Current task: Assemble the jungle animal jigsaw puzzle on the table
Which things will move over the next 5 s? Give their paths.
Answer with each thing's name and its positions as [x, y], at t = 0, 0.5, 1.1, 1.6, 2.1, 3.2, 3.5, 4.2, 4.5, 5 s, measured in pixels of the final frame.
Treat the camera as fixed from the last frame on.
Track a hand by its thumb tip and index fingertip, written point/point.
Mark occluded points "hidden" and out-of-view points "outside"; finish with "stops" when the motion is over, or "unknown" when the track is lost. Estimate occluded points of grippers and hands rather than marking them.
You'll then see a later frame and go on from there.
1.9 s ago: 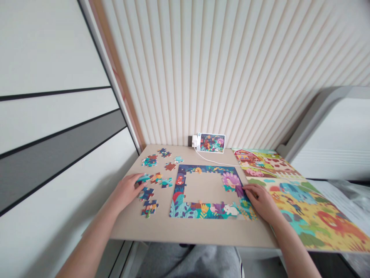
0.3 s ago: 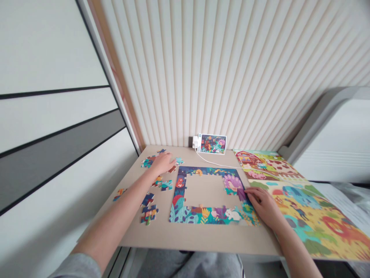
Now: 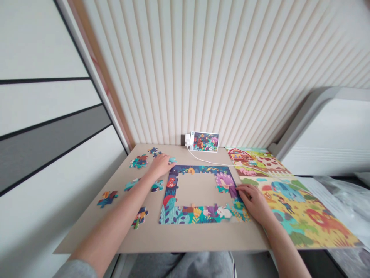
light turquoise puzzle piece: [172, 161] [173, 159] [223, 195] [223, 198] [220, 200] [216, 199] stops
left hand: [175, 163]/[171, 161] [172, 160]/[174, 154] [221, 196]/[226, 192] [218, 198]/[224, 193] [220, 206]/[223, 197] [215, 207]/[216, 195] [214, 206]/[216, 194] [213, 204]/[215, 192] [214, 204]/[215, 192] [220, 206]/[216, 193]

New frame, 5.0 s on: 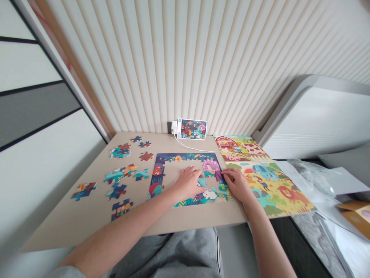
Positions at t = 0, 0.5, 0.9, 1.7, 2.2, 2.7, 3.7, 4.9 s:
teal puzzle piece with white rabbit: [117, 153] [117, 153] [117, 153] [117, 153] [117, 153] [117, 153] [118, 152] [146, 158]
navy puzzle piece with orange stripes: [121, 208] [121, 208] [121, 208] [121, 208] [121, 208] [127, 205] [130, 200] [130, 200]
left hand: [206, 190]/[202, 178] [201, 187]/[202, 179] [198, 188]/[203, 178] [143, 204]/[152, 195] [101, 218]/[104, 210] [119, 216]/[123, 211] [117, 155]/[113, 153] [143, 152]/[144, 146]

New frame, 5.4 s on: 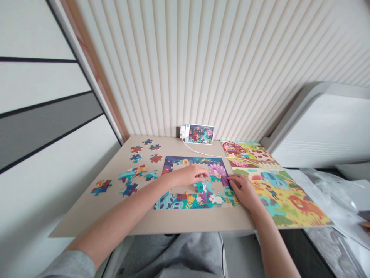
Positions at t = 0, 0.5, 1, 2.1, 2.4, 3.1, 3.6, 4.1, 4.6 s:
left hand: [205, 181]/[208, 180] [200, 193]/[203, 185] [197, 192]/[202, 189] [198, 194]/[200, 184] [200, 195]/[199, 184] [198, 198]/[197, 183] [195, 206]/[196, 194] [178, 207]/[182, 197] [149, 205]/[154, 194]

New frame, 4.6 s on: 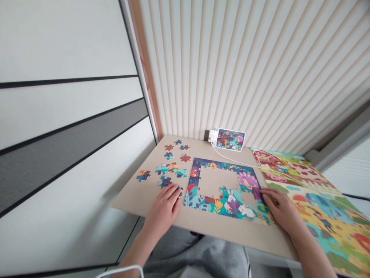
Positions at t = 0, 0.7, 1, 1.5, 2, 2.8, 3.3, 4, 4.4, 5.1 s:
teal leafy puzzle piece: [162, 170] [163, 169] [185, 176] [224, 211] [224, 211] [231, 208] [246, 194] stops
left hand: [178, 200]/[183, 190] [166, 172]/[162, 167] [184, 182]/[186, 166] [216, 195]/[222, 192] [220, 215]/[224, 203] [221, 211]/[230, 199] [219, 207]/[222, 206] stops
right hand: [263, 197]/[259, 193] [263, 196]/[259, 192] [264, 196]/[259, 192] [264, 195]/[259, 193] [265, 195]/[259, 192] [236, 202]/[231, 200] [253, 194]/[247, 191] [252, 195]/[247, 190] [252, 200]/[246, 198] [249, 202]/[242, 195]

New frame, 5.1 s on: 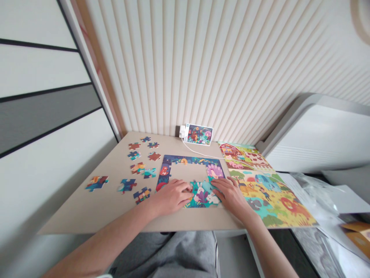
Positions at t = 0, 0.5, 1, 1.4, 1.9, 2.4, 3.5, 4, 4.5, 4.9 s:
left hand: [189, 200]/[192, 200] [195, 198]/[195, 198] [210, 187]/[214, 184] [210, 189]/[214, 184] [209, 190]/[215, 182] [209, 190]/[214, 183] [209, 190]/[212, 185] [208, 193]/[210, 193] [205, 192]/[210, 190] [205, 193]/[210, 191]
right hand: [215, 190]/[210, 185] [221, 183]/[214, 177] [221, 180]/[215, 176] [221, 182]/[213, 180] [219, 184]/[212, 183] [220, 185]/[212, 182] [218, 192]/[213, 185] [217, 188]/[212, 182] [214, 191]/[212, 182] [213, 191]/[212, 182]

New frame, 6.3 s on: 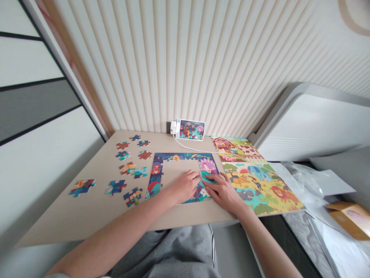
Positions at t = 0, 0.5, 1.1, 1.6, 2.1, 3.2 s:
navy, orange and red puzzle piece: [82, 188] [82, 188] [82, 188] [82, 188] [85, 186] [75, 206]
left hand: [197, 185]/[203, 180] [200, 188]/[204, 185] [193, 201]/[198, 198] [114, 193]/[114, 180] [91, 194]/[91, 181] [83, 198]/[84, 188]
right hand: [209, 188]/[202, 184] [222, 179]/[217, 177] [219, 181]/[215, 177] [222, 182]/[220, 178] stops

